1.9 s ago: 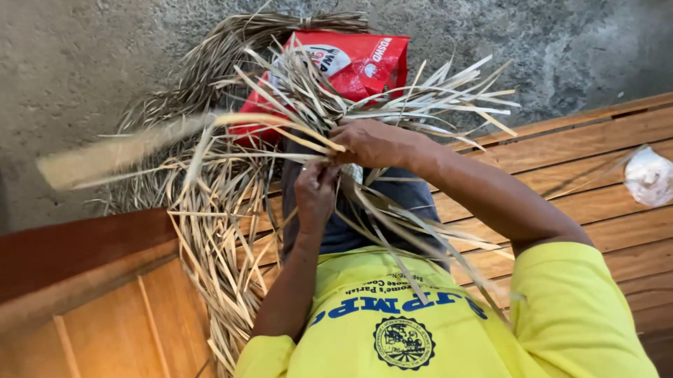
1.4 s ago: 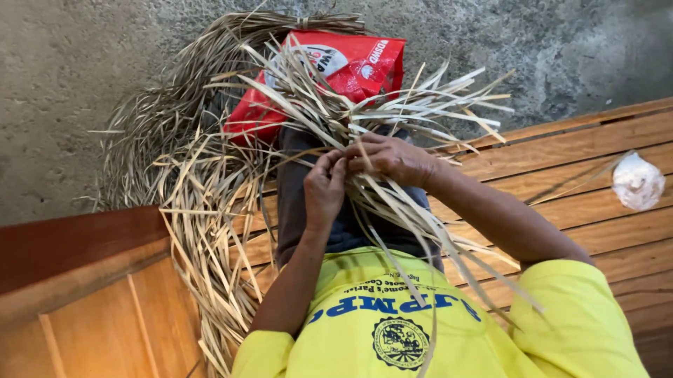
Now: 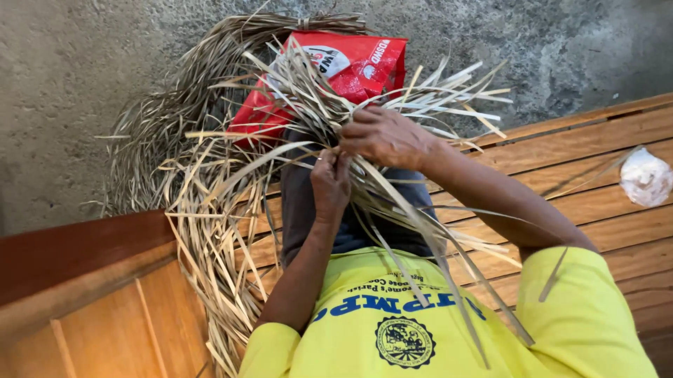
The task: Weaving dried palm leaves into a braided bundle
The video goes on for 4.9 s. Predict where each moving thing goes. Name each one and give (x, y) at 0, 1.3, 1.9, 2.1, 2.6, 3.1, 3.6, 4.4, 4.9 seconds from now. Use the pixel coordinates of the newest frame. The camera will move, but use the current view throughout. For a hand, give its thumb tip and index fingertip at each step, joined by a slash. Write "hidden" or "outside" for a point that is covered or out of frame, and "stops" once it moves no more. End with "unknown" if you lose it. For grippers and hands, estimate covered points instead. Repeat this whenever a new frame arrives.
left hand: (347, 155)/(346, 153) (328, 162)/(319, 161) (335, 159)/(329, 160) (338, 164)/(335, 161) (339, 162)/(334, 160) (329, 158)/(334, 157) (338, 159)/(336, 155) (336, 152)/(338, 149) (343, 151)/(339, 149)
right hand: (346, 153)/(342, 147) (298, 272)/(289, 270) (361, 149)/(352, 129) (352, 164)/(332, 164) (352, 155)/(338, 146) (349, 164)/(344, 162) (334, 155)/(334, 153) (344, 150)/(342, 154) (340, 146)/(344, 141)

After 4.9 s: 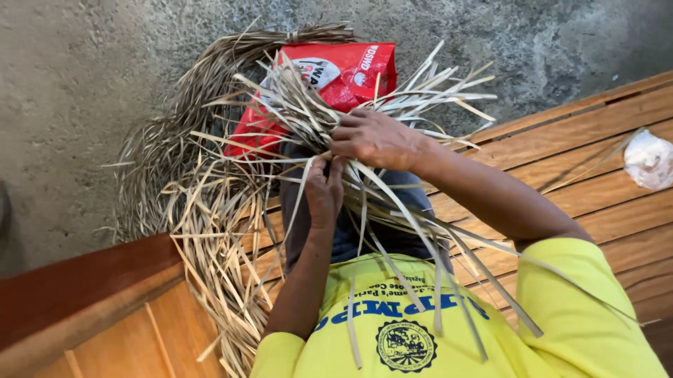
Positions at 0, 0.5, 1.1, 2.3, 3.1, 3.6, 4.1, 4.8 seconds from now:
braided bundle of dried palm leaves: (347, 152) (344, 153) (343, 151) (345, 153) (333, 153) (336, 160) stops
left hand: (340, 159)/(336, 157) (333, 154)/(336, 156) (332, 155)/(324, 147) (332, 165)/(324, 165) (313, 168)/(313, 167) (322, 166)/(320, 163) (327, 167)/(323, 162) (329, 164)/(325, 161)
right hand: (334, 156)/(338, 150) (324, 138)/(333, 136) (332, 156)/(338, 149) (356, 154)/(360, 143) (319, 146)/(303, 132) (319, 166)/(321, 159) (320, 170)/(328, 159) (317, 161)/(315, 158)

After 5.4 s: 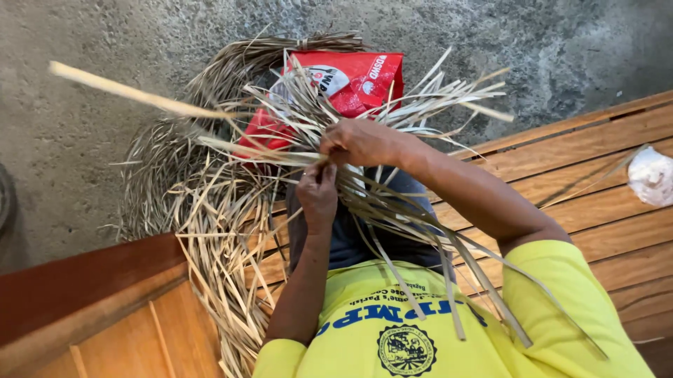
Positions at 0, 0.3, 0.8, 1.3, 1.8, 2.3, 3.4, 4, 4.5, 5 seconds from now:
braided bundle of dried palm leaves: (343, 160) (345, 161) (345, 159) (347, 162) (354, 156) (359, 157) (357, 158) (352, 158) (354, 163) (357, 169)
left hand: (332, 164)/(331, 162) (333, 159)/(335, 155) (343, 165)/(340, 162) (336, 165)/(333, 161) (350, 158)/(347, 153) (348, 157)/(346, 156) (353, 153)/(353, 153) (345, 150)/(350, 160) (346, 160)/(341, 167) (345, 169)/(341, 175)
right hand: (331, 162)/(331, 159) (349, 161)/(330, 160) (314, 154)/(318, 151) (352, 177)/(369, 181) (360, 153)/(373, 148) (340, 149)/(350, 157) (358, 146)/(357, 143) (354, 172)/(348, 170) (324, 232)/(326, 230) (348, 203)/(334, 209)

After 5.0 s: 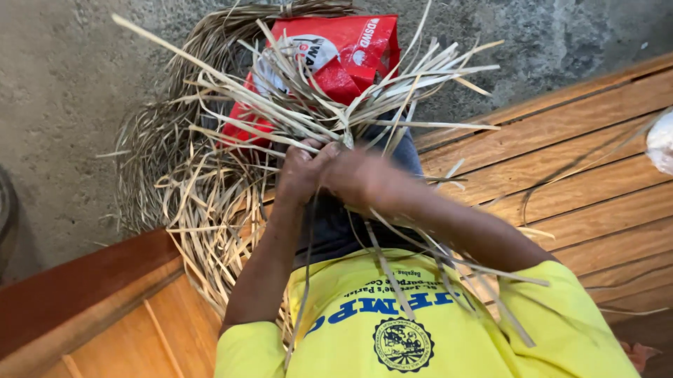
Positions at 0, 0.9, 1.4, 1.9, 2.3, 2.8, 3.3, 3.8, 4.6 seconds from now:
braided bundle of dried palm leaves: (346, 145) (345, 154) (338, 146) (338, 144) (338, 138) (338, 134) (342, 135) (345, 135) (339, 134)
left hand: (335, 144)/(331, 150) (330, 162)/(329, 155) (325, 151)/(327, 147) (327, 151)/(328, 145) (328, 145)/(325, 143) (275, 145)/(272, 137) (330, 141)/(329, 133) (327, 138)/(333, 134) (325, 137)/(326, 134)
right hand: (334, 185)/(321, 192) (349, 137)/(345, 134) (346, 147)/(325, 152) (333, 46)/(326, 45) (327, 141)/(320, 137) (329, 134)/(318, 131) (331, 132)/(323, 130) (348, 137)/(341, 140) (323, 132)/(326, 127)

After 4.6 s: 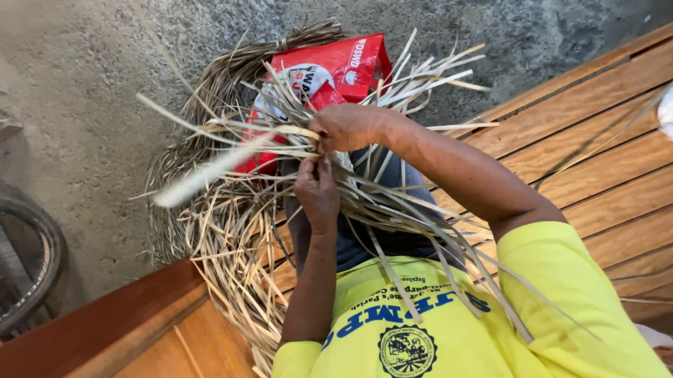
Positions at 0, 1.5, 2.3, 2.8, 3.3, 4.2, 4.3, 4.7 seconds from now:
braided bundle of dried palm leaves: (336, 154) (341, 156) (343, 156) (345, 160) (344, 160) (347, 160) (348, 158) (347, 176)
left hand: (323, 159)/(324, 155) (326, 163)/(331, 151) (335, 158)/(332, 151) (331, 162)/(334, 160) (331, 158)/(338, 160) (342, 158)/(341, 160) (346, 160)/(344, 160) (356, 178)/(358, 183)
right hand: (321, 154)/(324, 149) (328, 155)/(327, 152) (323, 148)/(332, 147) (330, 157)/(337, 152) (334, 154)/(336, 155) (366, 172)/(361, 164) (351, 153)/(352, 144) (350, 193)/(342, 194)

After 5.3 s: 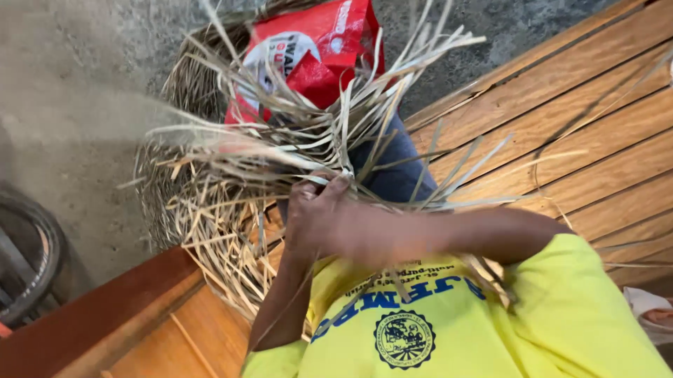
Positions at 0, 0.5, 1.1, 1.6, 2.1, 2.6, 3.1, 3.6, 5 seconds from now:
braided bundle of dried palm leaves: (344, 168) (339, 169) (334, 156) stops
left hand: (343, 181)/(342, 186) (340, 203)/(340, 196) (331, 193)/(332, 186) (342, 184)/(338, 180) (342, 178)/(341, 173) (346, 180)/(344, 173) (341, 176)/(326, 164) (343, 175)/(340, 165) (334, 181)/(330, 180)
right hand: (324, 257)/(326, 252) (344, 132)/(324, 114) (365, 139)/(339, 87) (350, 194)/(339, 190) (353, 182)/(352, 176) (339, 167)/(331, 158) (342, 170)/(341, 168) (330, 165)/(328, 165) (337, 160)/(335, 155)

